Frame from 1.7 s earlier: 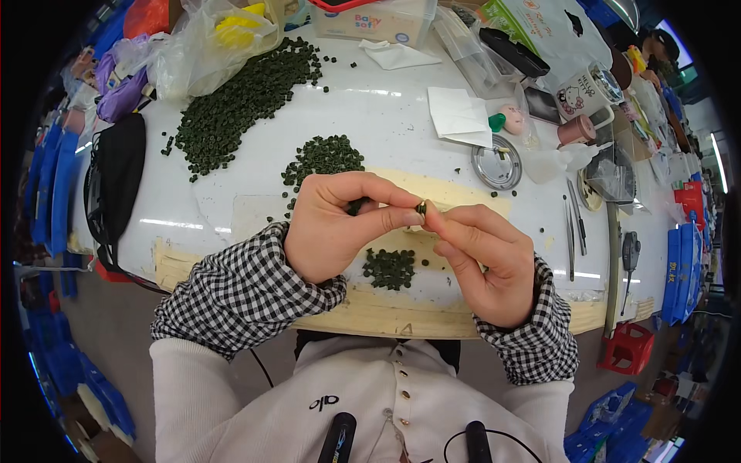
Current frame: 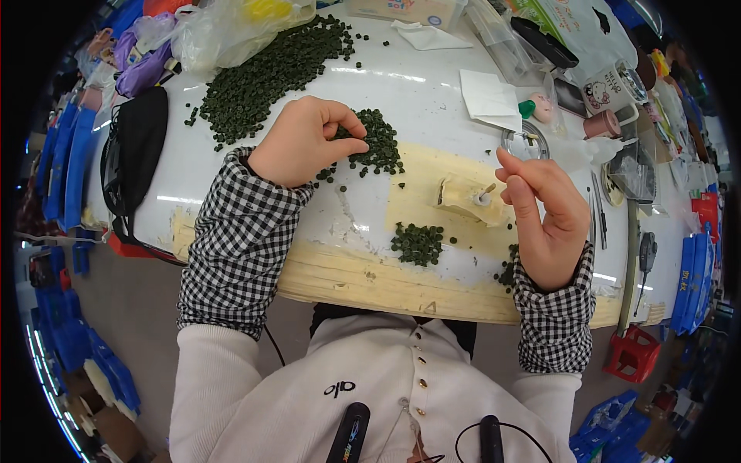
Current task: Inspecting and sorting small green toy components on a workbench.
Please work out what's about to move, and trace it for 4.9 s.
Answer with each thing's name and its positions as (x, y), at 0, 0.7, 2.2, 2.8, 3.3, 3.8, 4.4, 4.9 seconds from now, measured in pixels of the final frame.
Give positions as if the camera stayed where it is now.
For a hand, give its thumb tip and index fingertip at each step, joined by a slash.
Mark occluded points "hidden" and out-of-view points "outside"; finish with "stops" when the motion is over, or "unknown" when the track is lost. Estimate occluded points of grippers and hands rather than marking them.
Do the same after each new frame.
left hand: (357, 145)/(354, 137) (363, 147)/(363, 142) (368, 156)/(379, 165) (363, 151)/(374, 159) unknown

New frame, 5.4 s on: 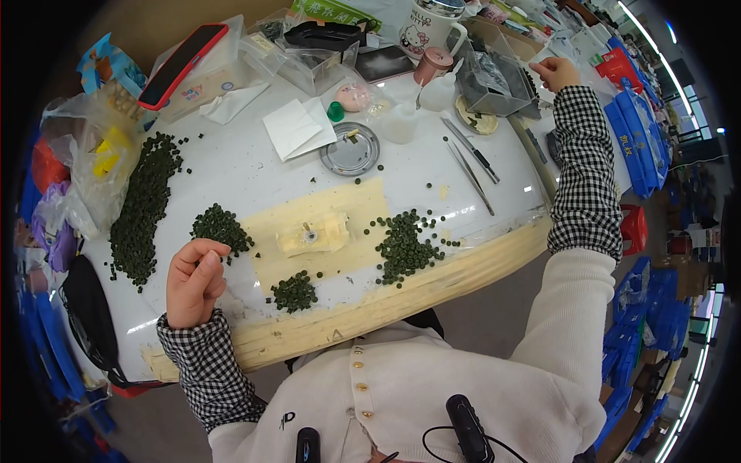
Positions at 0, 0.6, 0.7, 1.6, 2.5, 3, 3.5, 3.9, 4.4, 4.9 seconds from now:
handful of dark green toy components: hidden hidden hidden hidden (229, 265) (237, 267) (239, 272) (234, 270) (237, 273) (237, 278)
small dark green toy cap: hidden hidden hidden hidden hidden hidden (307, 249) (300, 248) (287, 254) (288, 256)
left hand: (211, 253)/(224, 251) (214, 252)/(228, 251) (214, 254)/(229, 252) (224, 252)/(237, 249) (262, 253)/(275, 249) (269, 254)/(277, 252) (270, 259)/(283, 257) (264, 256)/(276, 251) (272, 261)/(279, 252) (276, 268)/(279, 255)
right hand: (529, 64)/(536, 69) (469, 36)/(478, 37) (471, 40)/(479, 39) (492, 30)/(495, 26) (304, 255)/(282, 236) (299, 257)/(291, 245) (307, 222)/(299, 242) (302, 243)/(292, 239) (293, 259)/(287, 246) (296, 262)/(293, 247)

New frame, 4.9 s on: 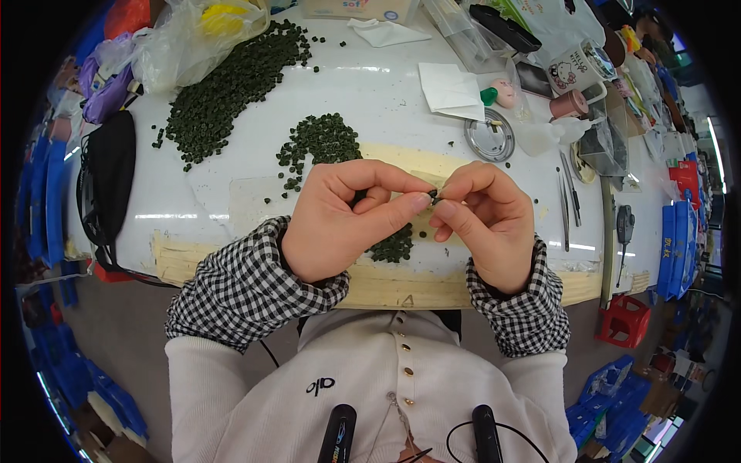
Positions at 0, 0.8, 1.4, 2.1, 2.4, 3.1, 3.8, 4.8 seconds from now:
right hand: (442, 209)/(446, 194) (446, 217)/(446, 202) (443, 213)/(438, 187) (446, 207)/(427, 197) (447, 206)/(427, 200) (448, 212)/(435, 196) (444, 210)/(427, 200) (441, 214)/(434, 197)

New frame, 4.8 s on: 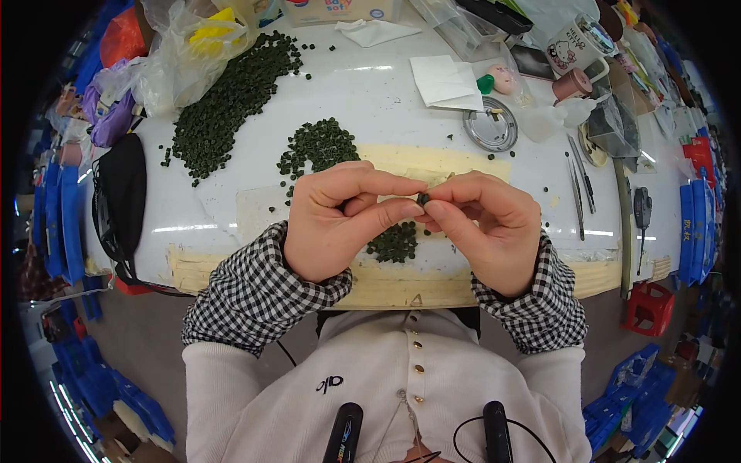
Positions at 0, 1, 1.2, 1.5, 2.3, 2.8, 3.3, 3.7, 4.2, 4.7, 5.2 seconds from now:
small dark green toy component: (423, 199) (422, 204) (422, 204) (422, 207) (418, 202) (413, 188) (410, 191) (422, 202) (426, 195) (429, 197) (427, 205)
right hand: (436, 212)/(428, 195) (437, 207)/(419, 198) (438, 207)/(417, 200) (435, 207)/(416, 203) (437, 215)/(421, 203) (438, 214)/(424, 183) (433, 222)/(418, 192) (431, 219)/(422, 197) (437, 201)/(424, 192) (439, 207)/(439, 189) (438, 213)/(443, 193)

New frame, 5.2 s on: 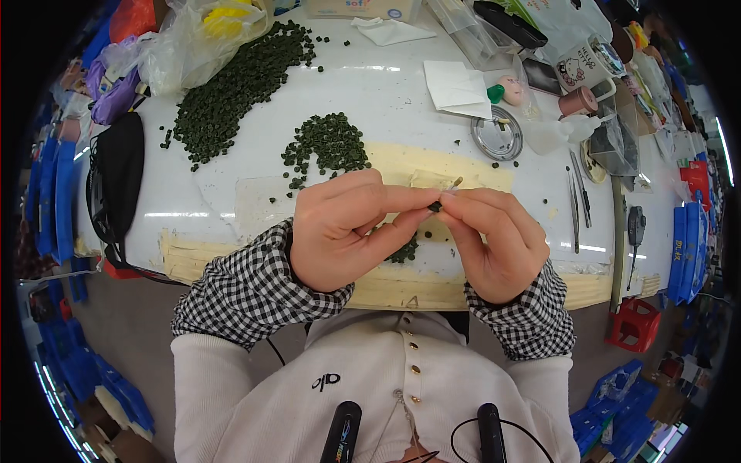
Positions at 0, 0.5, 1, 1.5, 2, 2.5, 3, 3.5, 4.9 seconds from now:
small dark green toy component: (435, 207) (434, 209) (432, 202) (432, 196) (432, 202) (429, 193) (431, 203) stops
handful of dark green toy components: hidden hidden (353, 213) (366, 197) (370, 199) (365, 198) (360, 197) (353, 197) (352, 206)
left hand: (409, 217)/(430, 193) (410, 224)/(419, 201) (412, 216)/(418, 197) (419, 208)/(424, 197) (420, 211)/(423, 200) (420, 206)/(423, 194) (420, 218)/(418, 199) (415, 220)/(414, 196) (416, 223)/(423, 194)
right hand: (445, 215)/(453, 196) (444, 217)/(456, 199) (448, 210)/(453, 194) (451, 204)/(450, 191) (447, 211)/(443, 198) (449, 208)/(448, 191) (447, 217)/(441, 193) (445, 213)/(438, 193) (443, 213)/(446, 198)

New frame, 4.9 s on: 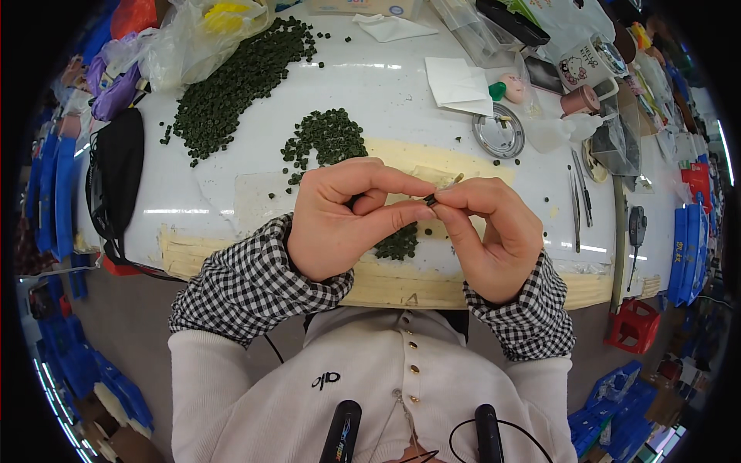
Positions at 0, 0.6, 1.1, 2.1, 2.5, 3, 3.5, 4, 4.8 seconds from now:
small dark green toy component: (431, 200) (419, 184) (420, 189) (439, 200) (462, 218) (451, 233) (440, 236) (442, 237) (414, 231)
left hand: (417, 220)/(424, 190) (411, 202)/(416, 184) (412, 204)/(415, 189) (406, 173)/(418, 192) (356, 177)/(375, 158) (312, 115)/(329, 112) (318, 112)/(349, 106) (332, 131)/(336, 97) (387, 221)/(420, 223)
right hand: (444, 210)/(447, 195) (477, 194)/(481, 178) (482, 181)/(482, 167) (451, 207)/(453, 190) (469, 228)/(472, 209) (457, 243)/(461, 227) (446, 247)/(450, 231) (439, 252)/(441, 229) (429, 245)/(429, 224)

